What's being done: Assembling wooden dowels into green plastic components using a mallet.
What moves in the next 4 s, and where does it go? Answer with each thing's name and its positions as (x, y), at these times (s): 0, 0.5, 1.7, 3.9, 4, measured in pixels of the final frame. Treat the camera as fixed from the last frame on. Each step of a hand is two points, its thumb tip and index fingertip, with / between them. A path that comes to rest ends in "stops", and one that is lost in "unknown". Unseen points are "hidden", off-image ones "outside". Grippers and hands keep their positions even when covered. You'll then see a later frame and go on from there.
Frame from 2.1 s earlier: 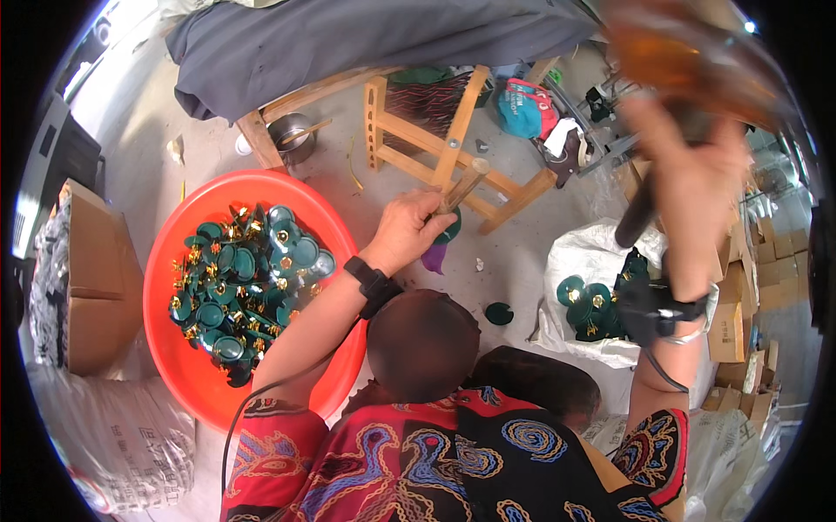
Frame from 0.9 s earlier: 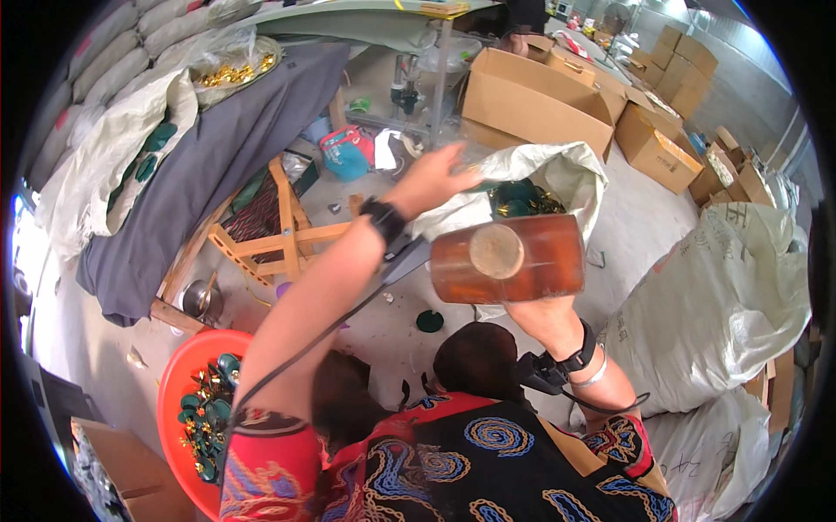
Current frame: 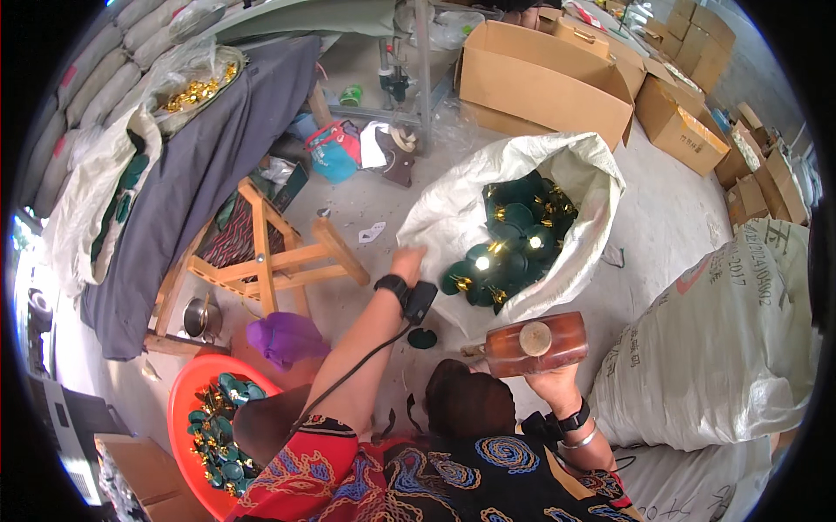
wooden mallet: (536, 345) (571, 332) (573, 333) (431, 323) (429, 331)
wooden dowel: (475, 350) (502, 329) (500, 336) (409, 329) (410, 334)
green plastic disc: (422, 338) (422, 338) (431, 297) hidden hidden
left hand: (426, 246)/(420, 239) (422, 206)/(428, 208) (425, 288)/(428, 290) (284, 477)/(280, 475) (283, 472)/(279, 470)
right hand: (512, 351)/(528, 325) (537, 344)/(560, 314) (537, 342)/(563, 310) (453, 337)/(446, 321) (453, 341)/(444, 325)

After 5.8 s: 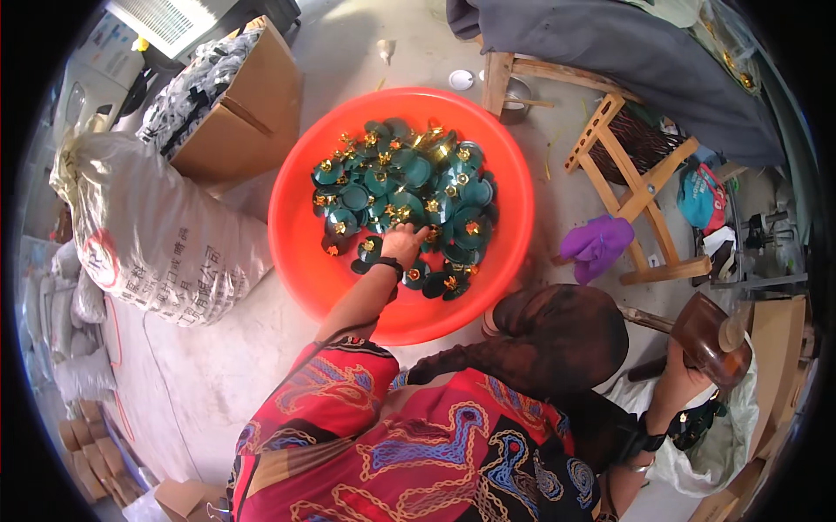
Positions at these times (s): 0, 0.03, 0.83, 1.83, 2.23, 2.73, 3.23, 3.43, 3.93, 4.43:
wooden mallet: (711, 341) (711, 339) (763, 280) (735, 216) (744, 217) (644, 309) (647, 410) (643, 315) (642, 299) (644, 312)
wooden dowel: (648, 320) (647, 318) (689, 253) (647, 229) (632, 228) (645, 144) hidden (810, 292) (463, 199) (483, 230)
green and gold plastic component: (421, 238) (421, 236) (614, 230) (623, 247) (624, 246) (637, 218) (748, 418) hidden hidden hidden
left hand: (411, 241)/(421, 231) (411, 243)/(421, 233) (610, 236)/(617, 214) (630, 247)/(638, 231) (626, 244)/(630, 231) (649, 199)/(651, 204) (778, 402)/(778, 392) (784, 336)/(784, 329) (469, 222)/(471, 216) (467, 229)/(471, 221)
right hand: (680, 334)/(719, 325) (681, 332)/(716, 323) (724, 268)/(755, 255) (711, 237)/(727, 219) (714, 255)/(732, 227) (629, 337)/(643, 322) (638, 321)/(642, 304) (647, 345)/(650, 330) (632, 330)/(646, 316) (631, 342)/(644, 326)

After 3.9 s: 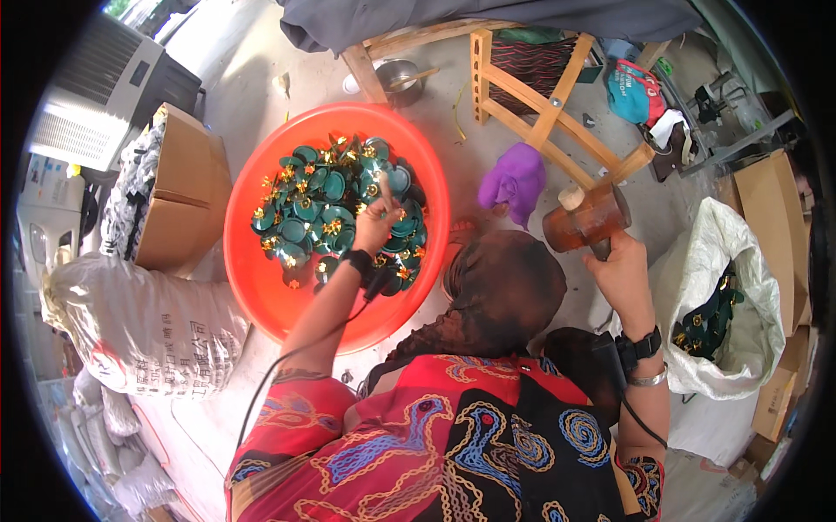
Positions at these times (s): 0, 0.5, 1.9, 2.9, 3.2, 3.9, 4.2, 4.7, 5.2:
wooden mallet: (587, 219) (596, 231) (620, 45) (647, 355) (637, 243) (599, 247) (601, 252) (605, 259) (599, 251)
wooden dowel: (385, 193) (420, 213) (561, 124) (785, 188) (479, 42) (338, 224) (342, 222) (380, 209) (557, 129)
green and gold plastic component: hidden (391, 207) (546, 169) (734, 327) hidden hidden hidden hidden hidden
left hand: (399, 212)/(399, 206) (405, 219)/(405, 210) (547, 159)/(550, 144) (767, 240)/(768, 235) (516, 107)/(517, 100) (366, 221)/(368, 222) (366, 218)/(366, 222) (378, 225)/(374, 230) (533, 141)/(527, 123)
right hand: (588, 254)/(599, 234) (593, 268)/(602, 246) (703, 89)/(715, 80) (607, 275)/(609, 263) (629, 278)/(642, 261) (592, 280)/(603, 264) (593, 287)/(605, 273) (592, 290)/(607, 278) (596, 285)/(610, 270)

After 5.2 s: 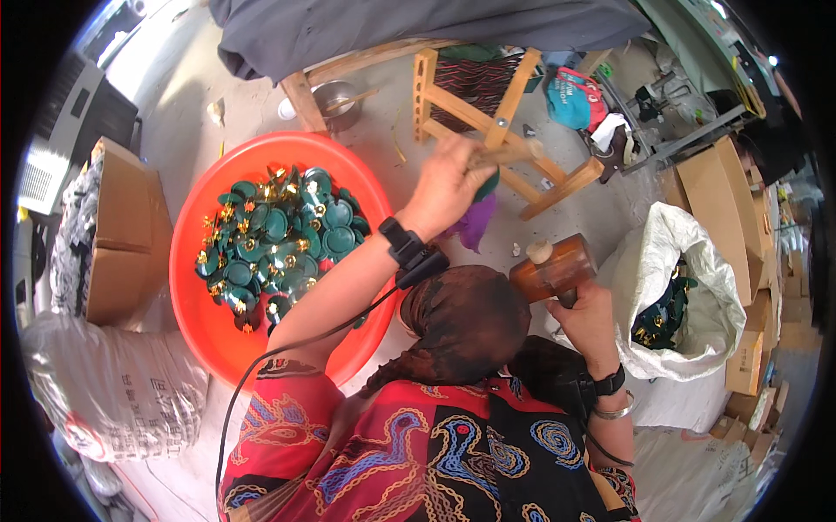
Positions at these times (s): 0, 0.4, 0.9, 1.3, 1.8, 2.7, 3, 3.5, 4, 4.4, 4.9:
wooden mallet: (553, 269) (561, 263) (570, 250) (660, 127) (632, 133) (616, 351) (583, 259) (555, 263) (552, 267) (563, 250) (572, 250)
wooden dowel: (507, 154) (477, 146) (478, 137) (481, 144) (468, 132) (738, 175) (595, 68) (254, 274) (295, 236) (356, 154) (496, 132)
green and gold plastic component: (483, 181) (485, 190) (488, 196) (487, 197) (482, 197) (725, 279) hidden hidden hidden hidden hidden
green and gold plastic component: hidden hidden hidden hidden hidden hidden hidden hidden hidden (386, 197) (490, 193)
left hand: (482, 168)/(475, 150) (490, 171)/(490, 164) (500, 173)/(497, 157) (496, 177)/(493, 170) (491, 173)/(493, 175) (744, 220)/(735, 226) (585, 123)/(581, 119) (282, 265)/(286, 265) (296, 249)/(293, 244) (377, 189)/(378, 157) (512, 167)/(505, 166)
right hand: (552, 302)/(565, 285) (557, 296)/(570, 280) (560, 282)/(574, 264) (638, 166)/(666, 153) (614, 191)/(627, 163) (569, 285)/(567, 274) (588, 294)/(592, 276) (562, 300)/(567, 276) (556, 301)/(567, 286) (560, 286)/(569, 264) (566, 288)/(579, 266)

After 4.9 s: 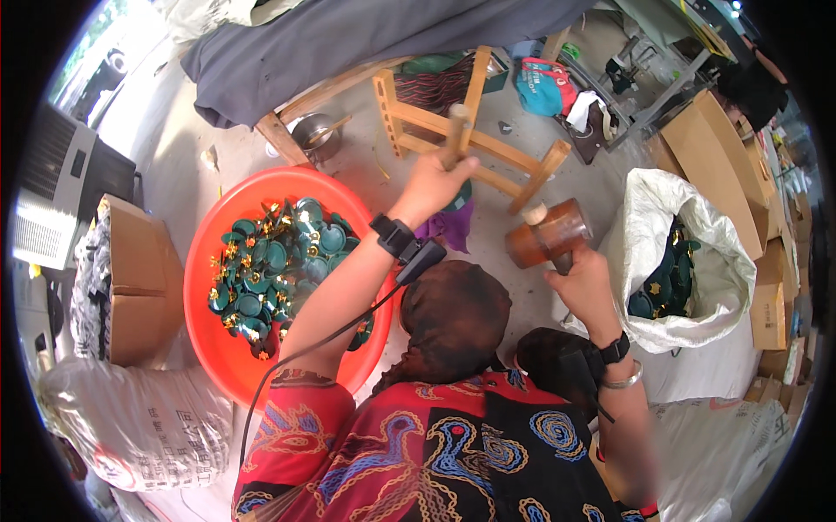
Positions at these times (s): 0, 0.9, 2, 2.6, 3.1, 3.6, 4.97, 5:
wooden mallet: (549, 234) (527, 77) (545, 255) (536, 252) (534, 252) (538, 259) (531, 254) (532, 255)
wooden dowel: (453, 136) (468, 161) (624, 72) (262, 308) (274, 307) (277, 297) (413, 133) (409, 133)
left hand: (474, 166)/(469, 166) (484, 180)/(481, 178) (636, 126)/(631, 124) (284, 295)/(287, 301) (292, 297)/(295, 305) (293, 283)/(308, 293) (463, 142)/(465, 162) (464, 141)/(465, 162)
right hand: (549, 273)/(559, 248) (583, 121)/(586, 103) (563, 285)/(562, 264) (548, 284)/(552, 261) (542, 290)/(546, 266) (544, 296)/(548, 273) (548, 289)/(554, 266) (548, 289)/(554, 266)

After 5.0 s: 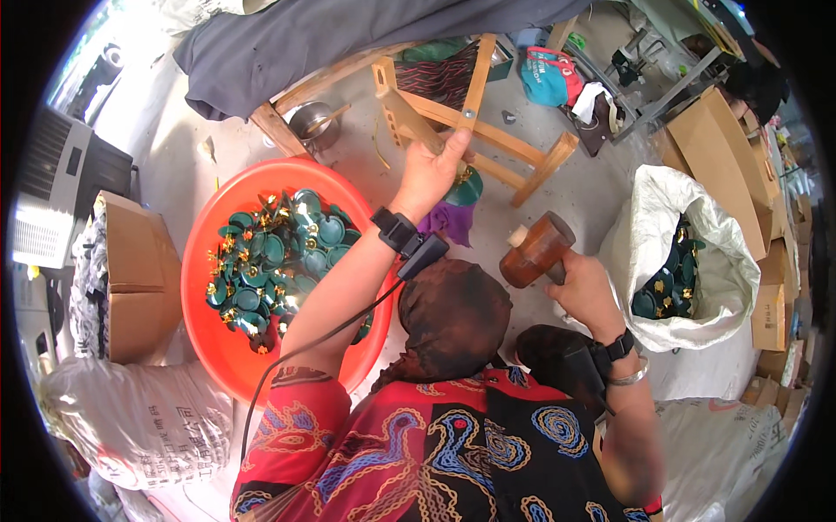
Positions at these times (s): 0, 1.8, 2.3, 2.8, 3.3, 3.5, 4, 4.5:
wooden mallet: (537, 251) (649, 38) (549, 237) (618, 334) (543, 244) (534, 242) (531, 243) (541, 234)
wooden dowel: (411, 123) (461, 144) (417, 85) (731, 149) (247, 230) (281, 286) (322, 270) (272, 280)
green and gold plastic component: (464, 185) (465, 189) (472, 164) (723, 271) hidden hidden hidden hidden
left hand: (469, 132)/(469, 153) (480, 157)/(466, 166) (469, 106)/(468, 134) (752, 200)/(738, 205) (279, 232)/(281, 236) (303, 283)/(288, 278) (325, 293)/(319, 293) (291, 302)/(287, 302)
right hand: (553, 286)/(559, 262) (663, 91)/(662, 89) (569, 280)/(580, 256) (544, 271)/(538, 252) (562, 282)/(563, 250) (551, 282)/(553, 253) (542, 285)/(550, 262) (548, 278)/(559, 256)

